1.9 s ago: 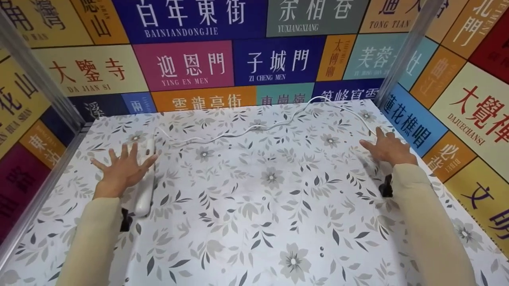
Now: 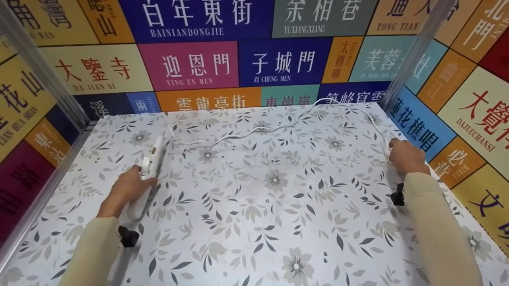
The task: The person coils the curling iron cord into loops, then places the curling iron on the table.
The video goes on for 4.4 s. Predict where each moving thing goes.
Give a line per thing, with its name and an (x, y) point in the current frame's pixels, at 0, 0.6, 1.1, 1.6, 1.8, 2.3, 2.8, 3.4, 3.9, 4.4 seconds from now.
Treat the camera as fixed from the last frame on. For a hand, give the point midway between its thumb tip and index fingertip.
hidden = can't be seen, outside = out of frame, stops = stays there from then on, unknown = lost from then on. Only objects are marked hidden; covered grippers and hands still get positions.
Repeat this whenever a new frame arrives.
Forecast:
white curling iron with cord: (149, 172) (159, 168) (170, 164) (180, 156) (187, 155) (210, 150) (227, 148) (232, 156) (239, 171) (244, 184)
left hand: (154, 170) (166, 166) (174, 159) (186, 150) (194, 148) (218, 145) (235, 144) (236, 150) (245, 167) (249, 179)
right hand: (395, 146) (398, 147) (384, 143) (349, 130) (335, 130) (294, 139) (270, 143) (269, 174) (273, 168) (274, 169)

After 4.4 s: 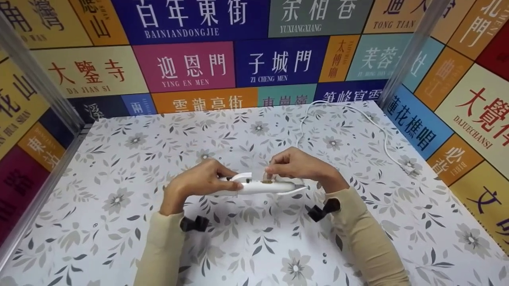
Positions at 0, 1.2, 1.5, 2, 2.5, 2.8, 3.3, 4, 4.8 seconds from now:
white curling iron with cord: (243, 187) (226, 158) (234, 165) (245, 179) (243, 173) (240, 168) (233, 163) (231, 158) (238, 166)
left hand: (247, 181) (230, 148) (236, 157) (249, 174) (249, 170) (243, 163) (236, 158) (235, 152) (242, 159)
right hand: (272, 170) (282, 165) (284, 162) (284, 158) (284, 154) (279, 152) (274, 153) (272, 160) (286, 153)

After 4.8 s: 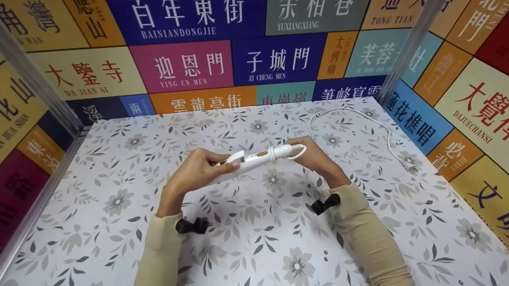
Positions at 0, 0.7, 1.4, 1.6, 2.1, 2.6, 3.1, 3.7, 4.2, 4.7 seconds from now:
white curling iron with cord: (238, 165) (243, 179) (238, 168) (236, 166) (231, 156) (232, 155) (239, 160) (246, 175) (247, 178) (242, 170)
left hand: (241, 158) (248, 175) (241, 163) (238, 161) (236, 151) (237, 149) (243, 152) (250, 169) (252, 174) (246, 164)
right hand: (286, 152) (281, 156) (273, 152) (271, 152) (270, 152) (274, 156) (277, 153) (284, 155) (280, 159) (277, 156)

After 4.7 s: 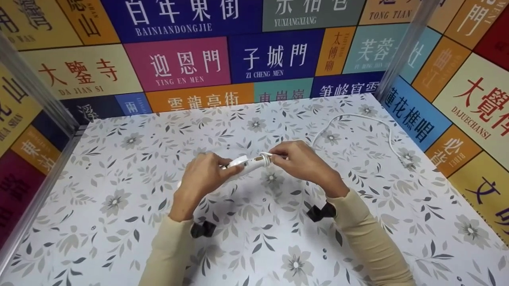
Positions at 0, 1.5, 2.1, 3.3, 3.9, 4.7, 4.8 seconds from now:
white curling iron with cord: (239, 168) (239, 157) (246, 172) (246, 172) (241, 162) (235, 154) (236, 153)
left hand: (244, 162) (243, 151) (250, 167) (250, 168) (247, 155) (240, 146) (240, 145)

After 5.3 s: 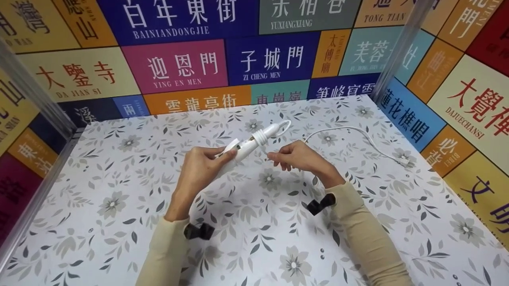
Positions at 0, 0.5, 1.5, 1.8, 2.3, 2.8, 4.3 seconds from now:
white curling iron with cord: (234, 154) (244, 170) (242, 171) (239, 167) (234, 157) (232, 154) (246, 166)
left hand: (238, 147) (248, 166) (246, 166) (243, 162) (239, 151) (237, 146) (251, 159)
right hand: (278, 157) (284, 157) (270, 154) (266, 154) (268, 151) (272, 155) (286, 152)

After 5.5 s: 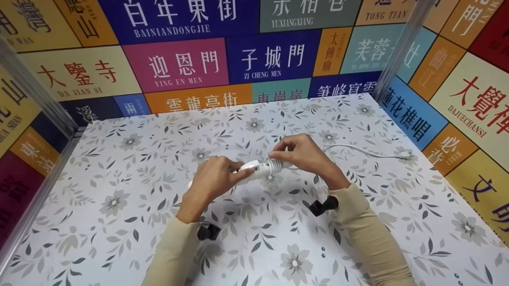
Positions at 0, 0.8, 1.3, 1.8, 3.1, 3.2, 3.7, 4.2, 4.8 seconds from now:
white curling iron with cord: (249, 172) (237, 158) (233, 153) (231, 149) (250, 171) (251, 172) (253, 179) (249, 171) (239, 161)
left hand: (255, 166) (243, 151) (239, 145) (234, 140) (254, 163) (254, 166) (258, 173) (253, 165) (245, 154)

